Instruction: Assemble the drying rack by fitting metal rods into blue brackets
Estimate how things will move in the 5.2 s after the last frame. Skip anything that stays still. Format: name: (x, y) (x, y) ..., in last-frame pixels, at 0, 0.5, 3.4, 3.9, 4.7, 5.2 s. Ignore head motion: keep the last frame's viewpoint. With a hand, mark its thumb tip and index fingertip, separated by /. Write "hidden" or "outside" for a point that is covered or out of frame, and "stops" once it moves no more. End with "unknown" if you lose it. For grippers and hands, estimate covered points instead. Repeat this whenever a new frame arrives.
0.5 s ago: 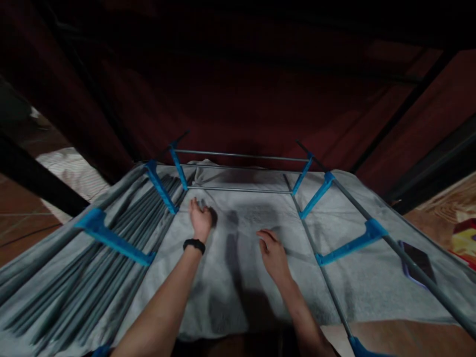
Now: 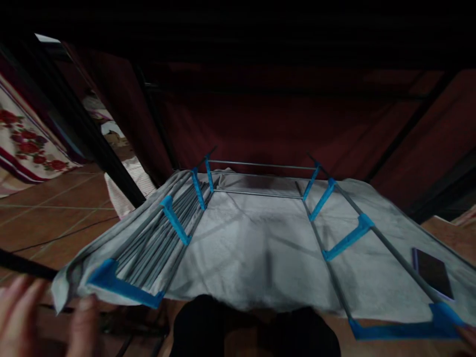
gray metal rod: hidden hidden hidden (244, 287) (251, 243) (268, 224)

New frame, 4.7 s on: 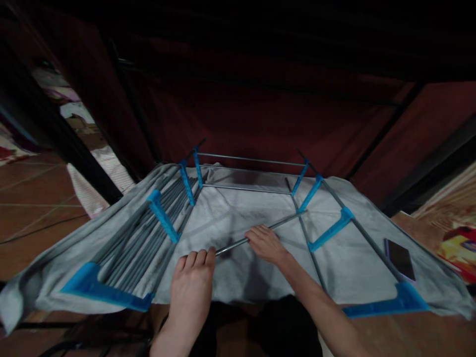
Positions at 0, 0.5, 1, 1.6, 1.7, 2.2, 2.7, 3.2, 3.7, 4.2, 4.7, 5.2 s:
drying rack frame with blue brackets: (245, 208) (245, 208) (245, 205) (243, 207) (243, 208) (243, 207) (244, 207) (246, 207) (247, 203) (247, 200) stops
gray metal rod: (244, 240) (261, 220) (262, 215) (260, 213) (260, 212) (259, 210) (256, 209) (252, 210) (242, 209) stops
left hand: (202, 264)/(212, 249) (196, 231)/(188, 213) (189, 211)/(184, 204) (193, 212)/(192, 201) stops
right hand: (249, 240)/(247, 241) (237, 221)/(234, 214) (226, 210)/(223, 205) (224, 210)/(219, 207) (224, 210)/(219, 206) (223, 209)/(220, 207) (223, 209)/(220, 207) (222, 209)/(219, 209) (220, 209)/(218, 209) (244, 215)/(239, 209) (306, 219)/(306, 213) (303, 216)/(298, 211)

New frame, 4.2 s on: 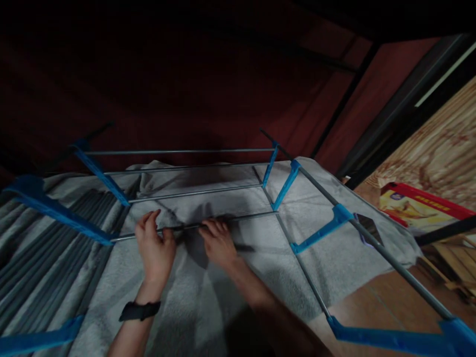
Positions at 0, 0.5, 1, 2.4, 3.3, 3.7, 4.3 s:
gray metal rod: (201, 225) (202, 224) (198, 225) (194, 223) stops
left hand: (168, 230)/(163, 211) (268, 218)/(270, 211) (274, 214)/(275, 211) (269, 210)/(272, 204) (271, 211)/(274, 206) stops
right hand: (206, 236)/(196, 229) (285, 216)/(283, 208) (280, 213)/(274, 207) (281, 219)/(275, 206) (280, 219)/(275, 206) (279, 218)/(274, 208) (278, 219)/(277, 210)

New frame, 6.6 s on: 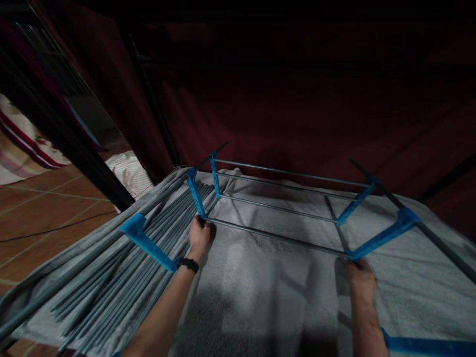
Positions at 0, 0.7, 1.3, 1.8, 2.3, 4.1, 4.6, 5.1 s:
gray metal rod: hidden hidden hidden hidden hidden hidden (302, 293) (274, 235)
left hand: (206, 224)/(201, 214) (201, 197)/(200, 201) (203, 198)/(202, 200) (211, 226)/(201, 208) outside unknown

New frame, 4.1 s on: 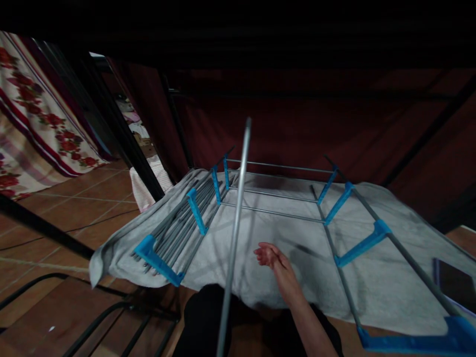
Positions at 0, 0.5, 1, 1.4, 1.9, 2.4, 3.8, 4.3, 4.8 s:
gray metal rod: hidden (284, 221) (271, 207) (275, 205) (261, 204) stops
right hand: (269, 248)/(259, 246) (278, 195)/(274, 194) (263, 208)/(258, 204) (268, 207)/(263, 202) (259, 207)/(254, 204) (262, 207)/(256, 203) stops

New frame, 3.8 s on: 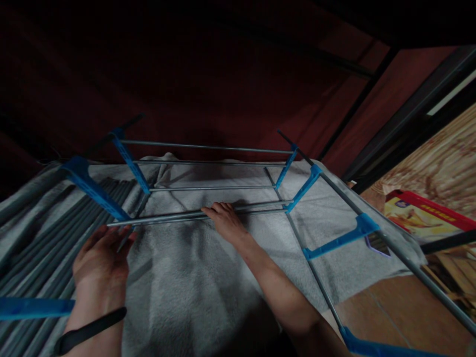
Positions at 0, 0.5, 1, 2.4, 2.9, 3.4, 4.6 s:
gray metal rod: (208, 212) (208, 212) (207, 213) (226, 210) stops
left hand: (125, 232)/(110, 231) (125, 233)/(109, 232) (125, 232)/(109, 233) (132, 221)/(122, 215) (114, 217)/(123, 214) stops
right hand: (211, 217)/(202, 212) (212, 217)/(203, 212) (214, 218)/(203, 212) (197, 217)/(188, 212) (198, 218)/(190, 212) (156, 219)/(141, 215) (158, 218)/(143, 215)

